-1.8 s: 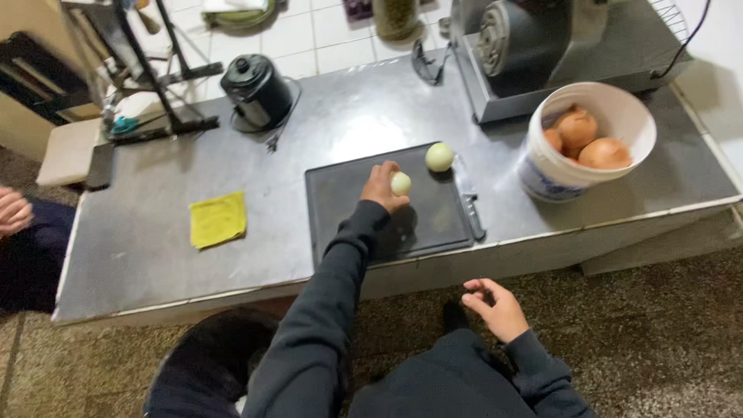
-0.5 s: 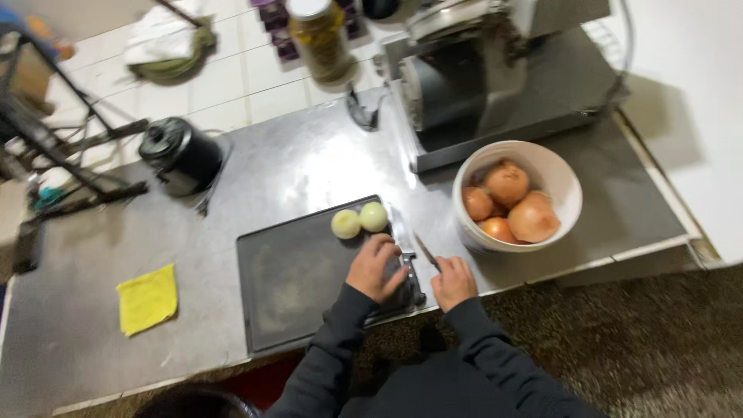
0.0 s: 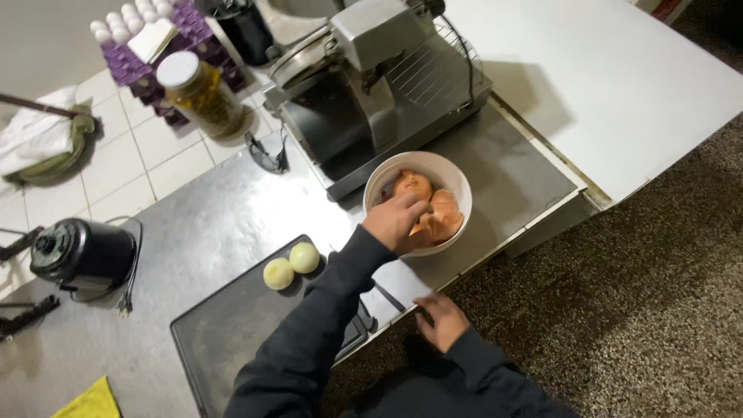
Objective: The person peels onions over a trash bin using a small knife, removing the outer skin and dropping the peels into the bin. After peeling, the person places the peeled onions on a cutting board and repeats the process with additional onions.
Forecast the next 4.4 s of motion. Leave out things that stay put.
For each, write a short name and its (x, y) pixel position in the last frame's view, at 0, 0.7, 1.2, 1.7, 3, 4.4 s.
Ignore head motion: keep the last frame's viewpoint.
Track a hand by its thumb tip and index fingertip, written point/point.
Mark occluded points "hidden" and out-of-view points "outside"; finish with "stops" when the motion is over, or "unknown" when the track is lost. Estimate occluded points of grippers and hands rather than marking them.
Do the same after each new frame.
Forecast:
small black-handled knife: (385, 294) (385, 294) (385, 294) (379, 278) outside outside
brown-skinned onion: (443, 217) (444, 216) (385, 236) (275, 391) outside outside
left hand: (429, 232)/(428, 216) (458, 222)/(434, 221) (394, 258)/(372, 217) (291, 402)/(261, 378) outside outside
right hand: (418, 314)/(414, 300) (449, 317)/(445, 302) (427, 307)/(420, 295) (390, 288)/(401, 276) outside outside

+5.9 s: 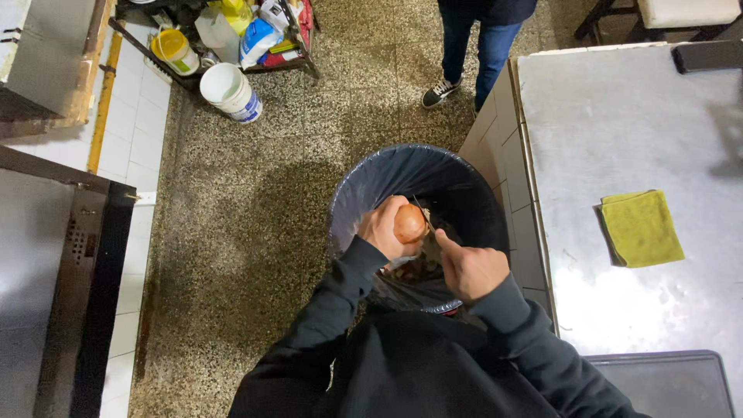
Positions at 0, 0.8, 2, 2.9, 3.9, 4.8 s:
small black-handled knife: (431, 226) (433, 221) (444, 229) (441, 221) (469, 206) (473, 212)
brown-skinned onion: (407, 223) (416, 224) (427, 228) (420, 221) (415, 225) (409, 218)
left hand: (422, 243)/(409, 201) (428, 250)/(417, 206) (436, 254)/(428, 212) (431, 240)/(420, 199) (429, 251)/(420, 201) (414, 218)/(403, 192)
right hand: (447, 256)/(436, 234) (447, 257)/(439, 234) (454, 252)/(448, 237) (457, 251)/(449, 233) (436, 227)/(446, 220) (445, 226)/(450, 214)

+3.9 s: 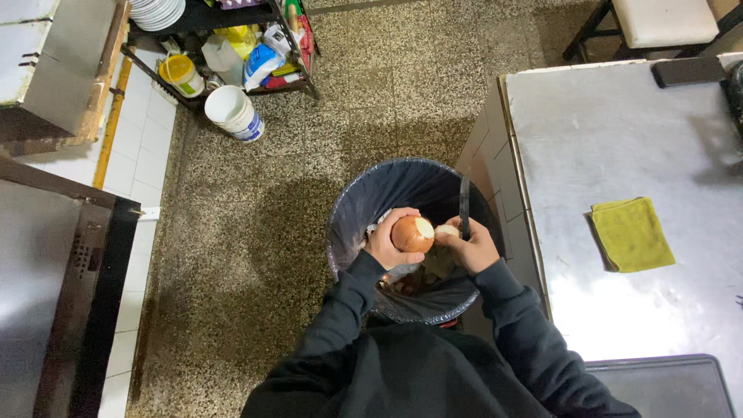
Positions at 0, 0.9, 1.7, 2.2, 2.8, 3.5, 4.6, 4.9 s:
small black-handled knife: (464, 214) (468, 219) (459, 232) (448, 235) (453, 239) (442, 233) stops
brown-skinned onion: (412, 233) (406, 226) (414, 230) (425, 226) (433, 231) (427, 230) stops
left hand: (427, 258)/(417, 210) (411, 226)/(400, 201) (432, 254)/(417, 207) (443, 247)/(431, 206) (447, 252)/(438, 212) (443, 252)/(432, 214) (445, 243)/(432, 208) (441, 242)/(432, 209)
right hand: (433, 235)/(443, 229) (442, 234)/(446, 222) (476, 272)/(472, 235) (461, 275)/(454, 247) (464, 277)/(456, 253) (454, 265)/(448, 246) stops

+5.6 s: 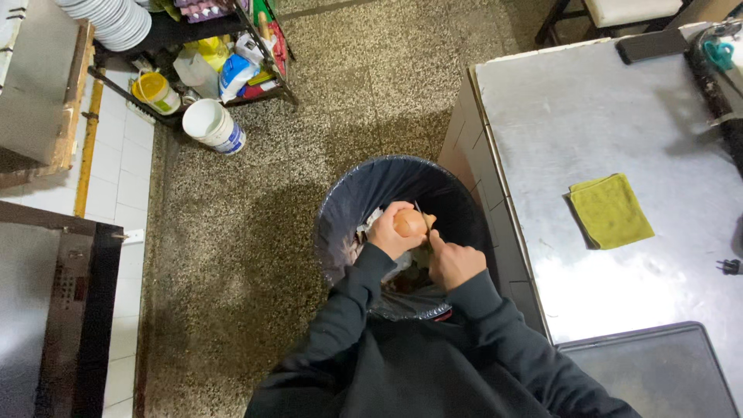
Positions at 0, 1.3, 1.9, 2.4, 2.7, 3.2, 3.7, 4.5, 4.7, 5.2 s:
small black-handled knife: (426, 226) (453, 203) (452, 217) (439, 207) (449, 202) (442, 197) (438, 223) (437, 218) (440, 211) (429, 209)
brown-skinned onion: (409, 223) (406, 231) (397, 224) (402, 225) (392, 226) (378, 227) (395, 229) (401, 223) stops
left hand: (427, 240)/(412, 206) (419, 247)/(405, 207) (393, 223)/(392, 200) (400, 233)/(394, 204) (384, 219)/(391, 210) (372, 218)/(365, 210) (409, 244)/(391, 206) (420, 247)/(394, 203) (418, 246)/(395, 203) (408, 248)/(392, 204)
right hand: (437, 258)/(433, 232) (432, 219)/(428, 214) (439, 235)/(446, 220) (414, 234)/(422, 205) (423, 230)/(427, 208) (427, 218)/(431, 204) (442, 234)/(431, 240) (411, 244)/(422, 221) stops

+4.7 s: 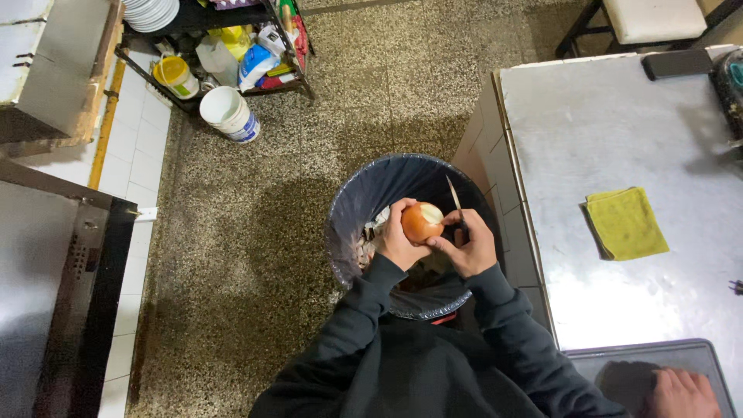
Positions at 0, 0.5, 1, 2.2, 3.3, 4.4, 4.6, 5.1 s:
small black-handled knife: (459, 210) (448, 208) (451, 208) (452, 219) (436, 218) (446, 218) (445, 221) (463, 215)
left hand: (432, 244)/(413, 200) (423, 245)/(409, 201) (426, 244)/(413, 206) (423, 247)/(412, 209) (430, 243)/(417, 210) (436, 241)/(417, 208) (431, 235)/(409, 204) (423, 235)/(398, 203)
right hand: (428, 237)/(445, 220) (429, 240)/(444, 222) (431, 240)/(444, 223) (440, 232)/(442, 230) (444, 234)/(444, 228) (449, 229)/(449, 229) (444, 233)/(444, 235) (451, 232)/(455, 225)

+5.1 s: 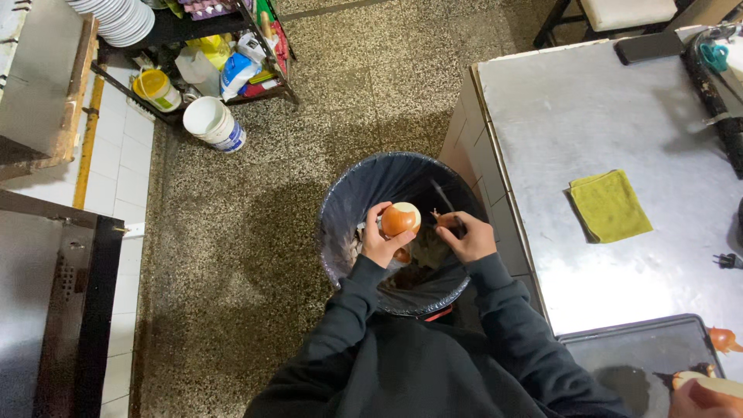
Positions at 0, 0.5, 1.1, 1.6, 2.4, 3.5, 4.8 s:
brown-skinned onion: (401, 219) (406, 223) (412, 221) stops
left hand: (411, 232)/(385, 201) (425, 238)/(398, 203) (425, 237)/(405, 206) (428, 238)/(409, 206) (433, 241)/(402, 197) (427, 240)/(404, 199) (430, 232)/(404, 199)
right hand: (439, 226)/(442, 219) (422, 226)/(428, 217) (425, 226)/(432, 219) (425, 228)/(431, 225) (432, 224)/(437, 217) stops

